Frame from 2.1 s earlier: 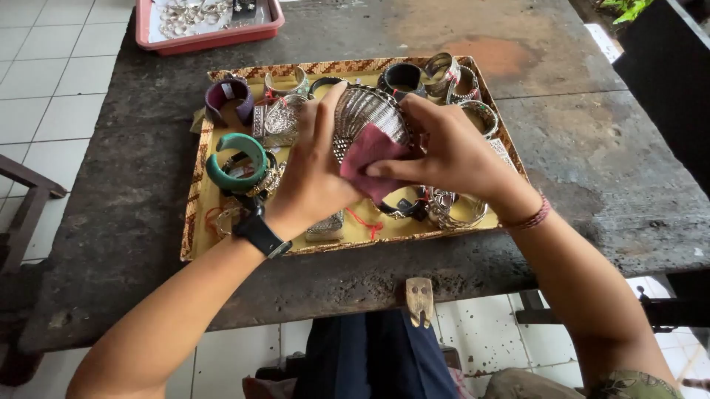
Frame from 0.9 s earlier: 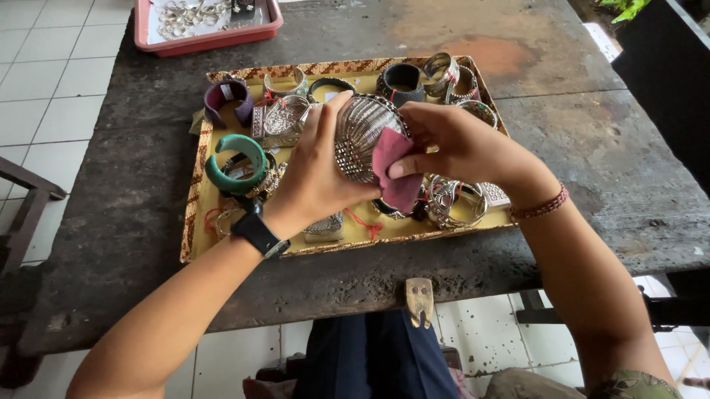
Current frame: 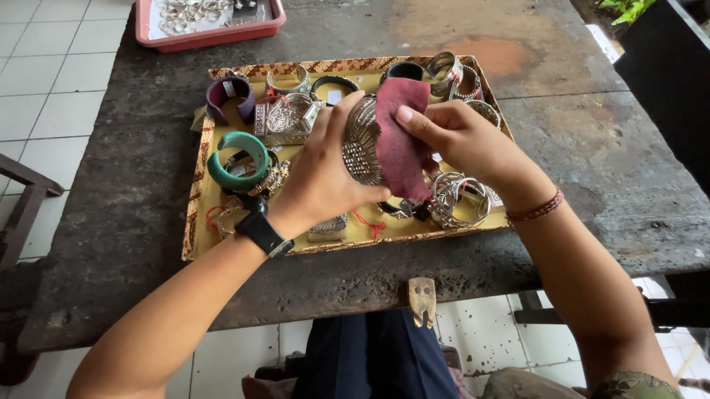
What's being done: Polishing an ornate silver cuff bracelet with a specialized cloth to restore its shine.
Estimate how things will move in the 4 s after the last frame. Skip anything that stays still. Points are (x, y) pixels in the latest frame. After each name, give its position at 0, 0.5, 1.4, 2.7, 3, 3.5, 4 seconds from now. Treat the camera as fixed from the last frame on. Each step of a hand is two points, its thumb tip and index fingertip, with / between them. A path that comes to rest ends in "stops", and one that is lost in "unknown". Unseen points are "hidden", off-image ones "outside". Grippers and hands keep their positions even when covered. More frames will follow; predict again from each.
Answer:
ornate woven silver bowl-shaped piece: (366, 140) (366, 141) (362, 129) (354, 119) (361, 133) stops
maroon polishing cloth: (402, 135) (401, 146) (396, 150) (380, 148) (398, 149) (402, 152) (394, 150)
left hand: (397, 195)/(361, 95) (404, 201)/(363, 94) (391, 187)/(352, 86) (350, 177)/(358, 78) (352, 172)/(350, 72) (380, 177)/(357, 79) (364, 179)/(357, 84)
right hand: (399, 116)/(414, 156) (402, 123)/(407, 159) (395, 150)/(378, 141) (369, 142)/(384, 160) (394, 150)/(391, 156) (377, 159)/(379, 156) (380, 139)/(381, 159)

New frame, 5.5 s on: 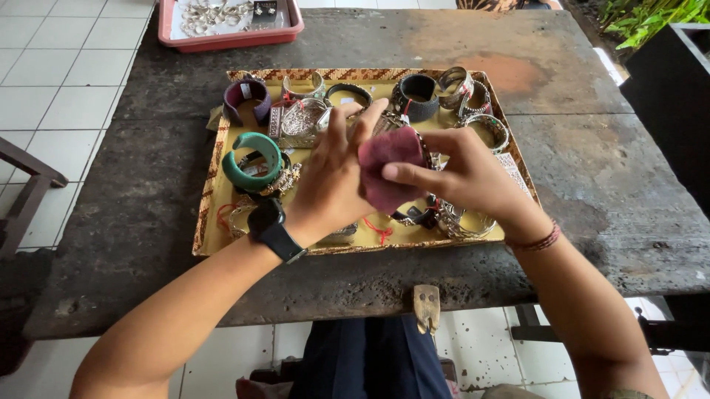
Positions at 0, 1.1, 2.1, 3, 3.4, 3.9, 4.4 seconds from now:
ornate woven silver bowl-shaped piece: (388, 126) (373, 137) (368, 141) (365, 137) (364, 136) (367, 136) (369, 128)
maroon polishing cloth: (392, 167) (410, 142) (400, 148) (396, 150) (398, 147) (404, 145) (390, 161)
left hand: (397, 191)/(380, 98) (404, 187)/(363, 88) (405, 183)/(370, 90) (405, 185)/(365, 92) (402, 183)/(361, 90) (403, 183)/(359, 90) (398, 181)/(350, 93)
right hand: (376, 175)/(390, 174) (412, 145)/(398, 145) (406, 138)/(388, 139) (398, 150)/(383, 134) (400, 156)/(385, 137) (405, 150)/(385, 147) (392, 174)/(389, 148)

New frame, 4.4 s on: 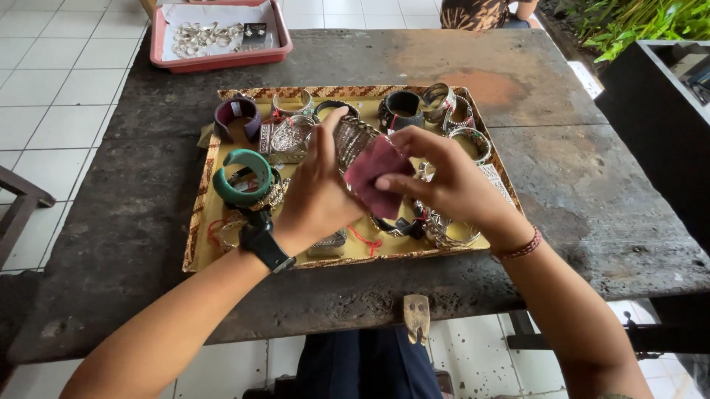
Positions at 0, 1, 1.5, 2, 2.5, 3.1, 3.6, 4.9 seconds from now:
ornate woven silver bowl-shaped piece: (357, 144) (359, 157) (360, 147) (369, 153) (368, 148) (358, 158) (363, 158) (371, 145)
maroon polishing cloth: (377, 175) (398, 163) (380, 179) (378, 191) (369, 187) (389, 170) (400, 165) (379, 180)
left hand: (387, 194)/(338, 112) (393, 203)/(346, 116) (388, 202)/(347, 116) (378, 200)/(348, 121) (382, 204)/(345, 119) (388, 205)/(349, 112) (397, 200)/(348, 109) (369, 193)/(343, 113)
right hand: (379, 187)/(376, 163) (393, 163)/(382, 174) (376, 196)/(385, 169) (373, 205)/(380, 167) (374, 200)/(386, 155) (390, 158)/(394, 182) (388, 164)/(376, 168) (375, 196)/(391, 164)

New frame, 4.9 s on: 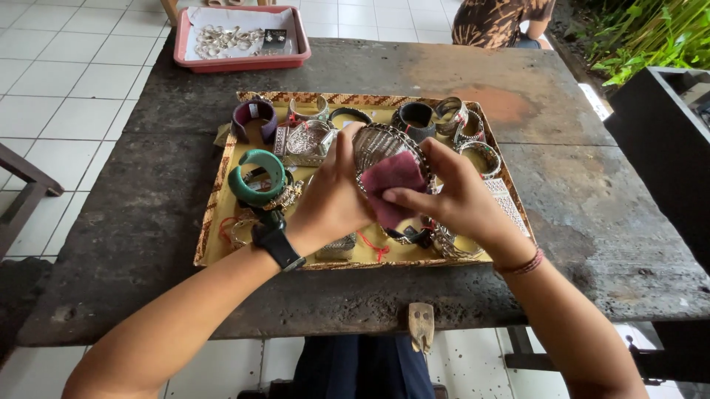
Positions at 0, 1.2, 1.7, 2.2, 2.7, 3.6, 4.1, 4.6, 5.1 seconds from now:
ornate woven silver bowl-shaped piece: (386, 153) (394, 140) (382, 147) (381, 153) (395, 147) (385, 146) (394, 150) (387, 166) (394, 150)
maroon polishing cloth: (393, 187) (397, 179) (402, 178) (401, 182) (391, 193) (400, 188) (394, 194) (408, 182) (398, 184)
left hand: (382, 200)/(361, 120) (396, 201)/(374, 114) (397, 205)/(375, 116) (398, 211)/(376, 124) (379, 203)/(376, 122) (369, 202)/(379, 122) (379, 204)/(378, 126) (387, 213)/(381, 125) (394, 211)/(384, 127)
right hand: (388, 203)/(405, 173) (385, 180)/(413, 168) (388, 172)/(394, 153) (387, 178)/(394, 156) (376, 187)/(406, 148) (388, 180)/(401, 156) (381, 195)/(406, 154) (393, 191)/(395, 178) (372, 195)/(403, 156)

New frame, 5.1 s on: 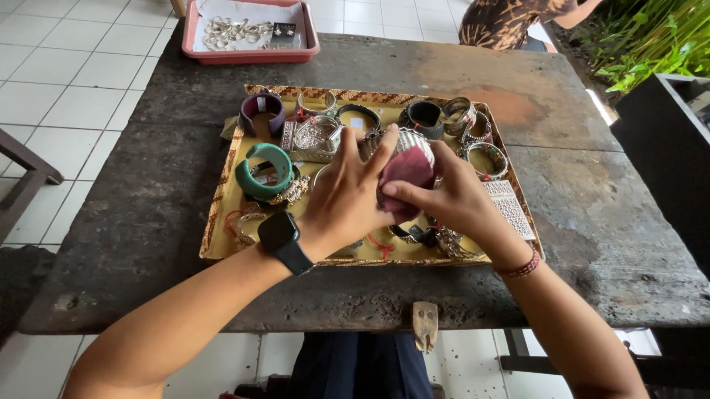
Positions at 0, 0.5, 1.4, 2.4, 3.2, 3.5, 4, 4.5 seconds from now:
ornate woven silver bowl-shaped piece: (404, 149) (404, 151) (399, 150) (401, 167) (395, 146) (393, 151) (369, 114) (388, 166)
maroon polishing cloth: (406, 183) (399, 189) (407, 182) (447, 171) (439, 165) (440, 161) (478, 131) (418, 174)
left hand: (401, 209)/(395, 124) (373, 195)/(392, 123) (402, 216)/(398, 126) (418, 214)/(398, 121) (415, 192)/(385, 115) (411, 196)/(384, 118) (349, 122)/(382, 111) (357, 125)/(407, 149)
right hand: (379, 193)/(411, 154) (380, 192)/(418, 137) (387, 190)/(412, 153) (438, 162)/(428, 166) (420, 177)/(419, 171) (433, 147)/(428, 164) (475, 130)/(467, 128) (429, 160)/(429, 148)

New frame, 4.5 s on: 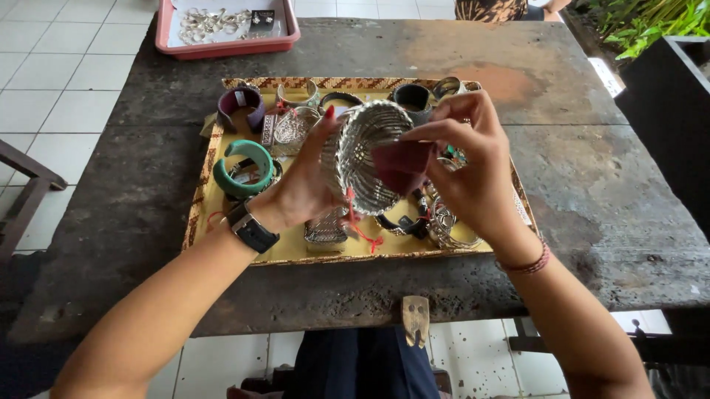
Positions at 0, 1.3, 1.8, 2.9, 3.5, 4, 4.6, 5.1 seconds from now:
ornate woven silver bowl-shaped piece: (368, 157) (375, 154) (375, 174) (376, 163) (378, 178) (384, 183) (378, 190) (379, 184)
maroon polishing cloth: (402, 164) (414, 198) (406, 195) (415, 188) (413, 172) (415, 182) (413, 176) (402, 183)
left hand: (331, 116)/(389, 138) (383, 180)/(385, 117) (366, 162)/(370, 134) (379, 181)/(363, 116) (362, 158)/(381, 141) (370, 169)/(370, 143) (356, 151)/(392, 156) (353, 147)/(384, 151)
right hand: (414, 148)/(411, 135) (398, 164)/(402, 181) (407, 167)/(407, 140) (410, 163)/(411, 170) (425, 153)/(431, 145) (438, 157)/(437, 164) (431, 147)/(439, 168) (411, 163)/(431, 164)

